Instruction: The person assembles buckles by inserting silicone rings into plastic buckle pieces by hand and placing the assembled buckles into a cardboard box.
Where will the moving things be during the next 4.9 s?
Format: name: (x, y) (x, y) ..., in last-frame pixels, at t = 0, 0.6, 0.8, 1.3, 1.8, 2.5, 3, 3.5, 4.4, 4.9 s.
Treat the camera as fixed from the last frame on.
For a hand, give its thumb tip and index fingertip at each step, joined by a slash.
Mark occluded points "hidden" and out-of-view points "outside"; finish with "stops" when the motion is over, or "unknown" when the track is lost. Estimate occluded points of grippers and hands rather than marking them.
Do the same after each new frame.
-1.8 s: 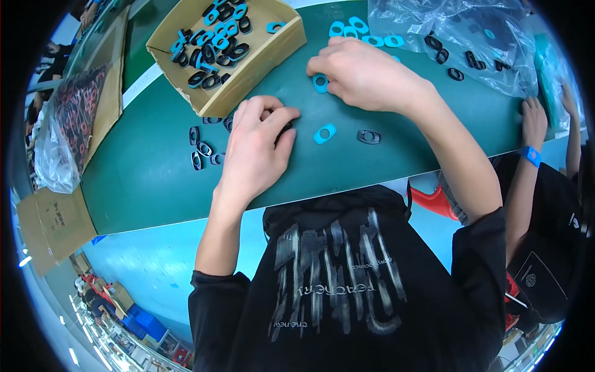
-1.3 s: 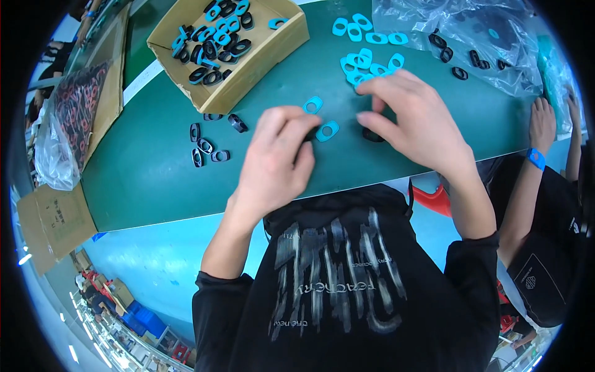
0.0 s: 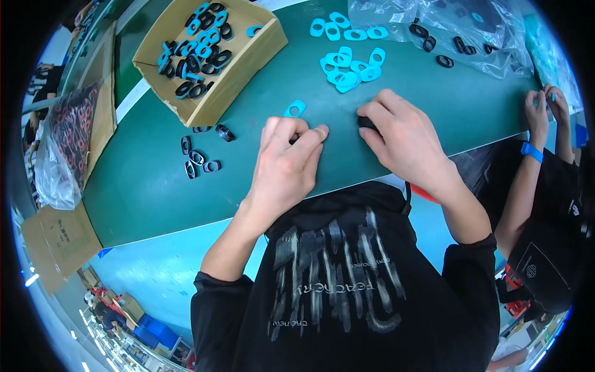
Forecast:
black plastic buckle: (366, 122) (298, 115) (299, 115) (299, 118) (296, 117) hidden hidden hidden hidden hidden
black plastic buckle: (224, 133) (224, 133) (224, 133) (224, 133) (224, 133) (259, 140) (282, 145) (278, 136) (289, 126) (306, 136)
teal silicone ring: hidden hidden hidden hidden hidden (316, 118) (303, 135) (303, 135) (303, 135) hidden
teal silicone ring: hidden hidden hidden hidden hidden hidden hidden (315, 69) (321, 69) (321, 113)
left hand: (313, 147)/(323, 128) (179, 88)/(170, 71) (195, 122)/(187, 110) unknown
right hand: (368, 130)/(361, 113) (315, 116)/(293, 112) (313, 118)/(295, 111) (313, 122)/(300, 109) (317, 123)/(306, 107) (328, 110)/(324, 102) (339, 74)/(336, 57) (331, 72)/(318, 58) (329, 78)/(325, 64) (330, 123)/(322, 108)

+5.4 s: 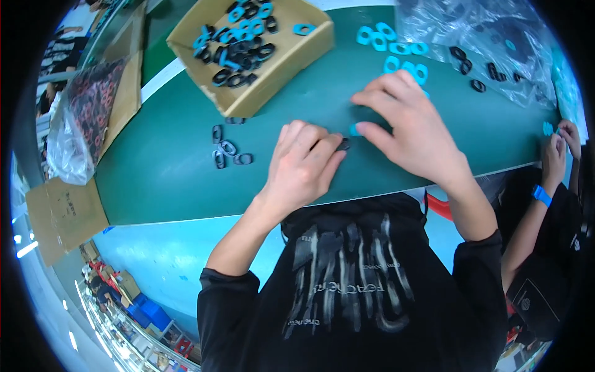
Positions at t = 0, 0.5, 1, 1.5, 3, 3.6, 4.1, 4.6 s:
black plastic buckle: (342, 144) (337, 149) (331, 155) stops
black plastic buckle: (235, 120) (329, 112) (425, 118) (403, 145) (368, 129) (378, 131) (368, 121) hidden
left hand: (337, 154)/(340, 139) (349, 162)/(351, 136) (279, 170)/(273, 154) (264, 151)/(265, 136) (277, 152)/(271, 140) (295, 149)/(287, 138) (294, 140)/(285, 130) (295, 120)/(284, 105)
right hand: (365, 127)/(356, 103) (240, 132)/(246, 124) (407, 123)/(416, 115) (411, 164)/(407, 146) (376, 141)/(373, 120) (387, 144)/(381, 124) (379, 134)/(377, 120) (343, 70)/(348, 57)

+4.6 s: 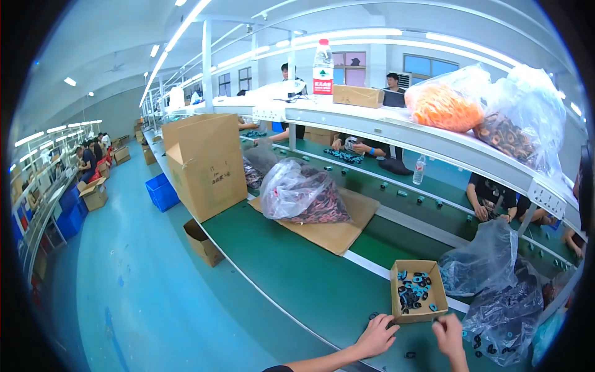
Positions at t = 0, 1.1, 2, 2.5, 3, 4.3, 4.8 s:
black plastic buckle: hidden hidden (373, 329) (374, 331) (394, 348) (407, 355) (408, 357)
left hand: (393, 337)/(396, 328) (399, 355)/(406, 348) (367, 331)/(373, 324) (371, 337)/(374, 331) (388, 349)/(392, 344) (400, 357)/(410, 350) (400, 360)/(410, 354)
right hand: (433, 328)/(438, 324) (429, 353)/(433, 350) (416, 365)/(420, 358) (412, 371)/(420, 361) (405, 363)/(412, 352) (417, 360)/(421, 354) (430, 358)/(435, 350)

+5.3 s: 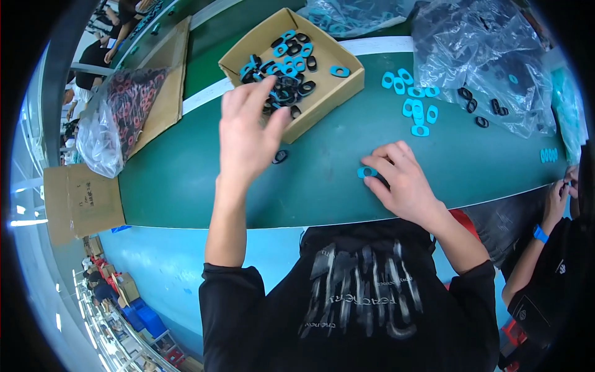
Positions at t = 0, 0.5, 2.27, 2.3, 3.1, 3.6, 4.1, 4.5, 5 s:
black plastic buckle: (280, 156) hidden (416, 155) (416, 155) (412, 159) (396, 144) (368, 172) (432, 148) (410, 157)
black plastic buckle: hidden hidden (320, 169) (320, 168) (359, 173) (360, 172) hidden hidden hidden
teal silicone ring: (420, 131) (420, 131) (420, 131) (420, 131) (420, 131) (415, 128) (400, 135) (386, 142) (386, 142)
left hand: (281, 114)/(273, 87) (236, 160)/(234, 149) (314, 177)/(312, 162) (315, 178)/(314, 160) (358, 181)/(365, 167) (359, 177)/(363, 164) (332, 147)/(336, 123) (381, 163)/(379, 145) (370, 154)/(374, 142)
right hand: (370, 179)/(366, 163) (246, 165)/(250, 159) (415, 160)/(417, 146) (416, 161)/(417, 146) (416, 169)/(416, 151) (403, 153)/(403, 140) (375, 182)/(375, 168) (431, 158)/(433, 143) (414, 165)/(415, 148)

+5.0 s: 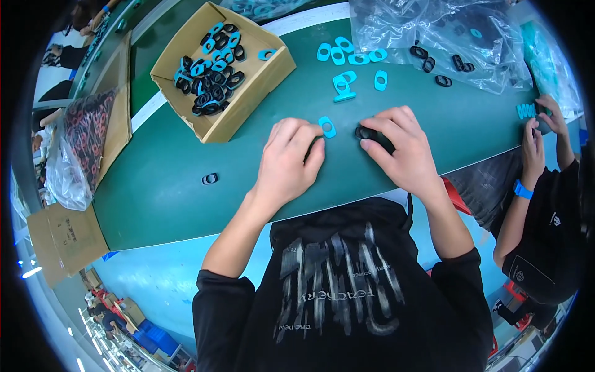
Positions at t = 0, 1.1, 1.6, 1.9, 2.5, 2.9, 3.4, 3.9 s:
black plastic buckle: (365, 133) (331, 145) (318, 135) (300, 113) (259, 66) stops
black plastic buckle: (210, 179) (210, 179) (228, 174) (251, 175) (278, 166) (293, 163) (293, 147) (305, 132)
teal silicone ring: (345, 97) (345, 97) (345, 97) (345, 97) (314, 158) (316, 158) (319, 140) (326, 138)
left hand: (317, 139)/(318, 126) (202, 180)/(195, 169) (230, 181)/(225, 171) (251, 186)/(245, 171) (272, 178)/(270, 158) (292, 175)/(287, 169) (294, 156)/(288, 145) (306, 141)/(300, 134)
right hand: (369, 142)/(367, 124) (331, 154)/(325, 136) (314, 145)/(308, 124) (327, 76)/(320, 55) (326, 167)/(314, 153) (328, 161)/(322, 150) (324, 149)/(321, 135) (330, 140)/(333, 123)

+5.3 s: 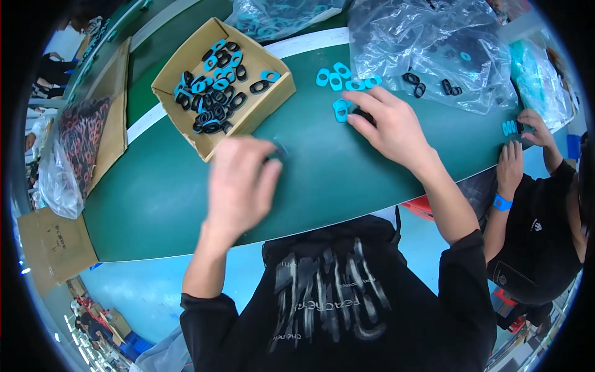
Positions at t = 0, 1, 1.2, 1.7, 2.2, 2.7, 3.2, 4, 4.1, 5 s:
teal silicone ring: (341, 113) (319, 170) (319, 171) hidden hidden hidden hidden hidden hidden hidden
black plastic buckle: (363, 115) (358, 155) (332, 172) (319, 169) (319, 167) (197, 97) hidden hidden hidden hidden
teal silicone ring: (375, 107) (375, 107) (375, 107) (375, 107) (371, 105) (351, 135) (341, 147) hidden hidden hidden
black plastic buckle: (419, 90) (419, 90) (419, 90) (419, 90) (419, 90) (420, 102) (367, 145) (341, 156) (342, 157) (334, 159)
teal silicone ring: (341, 101) (341, 101) (341, 101) (341, 101) (341, 101) (341, 101) (341, 101) (341, 101) (341, 101) (349, 134)
left hand: (268, 163)/(264, 147) (314, 180)/(313, 162) (323, 185)/(320, 161) (316, 179)/(315, 165) (314, 179)/(313, 170) (202, 106)/(192, 95) (332, 156)/(336, 142) (346, 163)/(340, 153) (345, 162)/(338, 153) (333, 167)/(330, 154)
right hand: (354, 118)/(351, 101) (360, 164)/(356, 146) (337, 177)/(334, 167) (428, 96)/(432, 82) (365, 112)/(375, 96) (412, 105)/(413, 87) (379, 153)/(374, 133) (364, 121)/(354, 106) (365, 119)/(355, 105) (351, 129)/(358, 125)

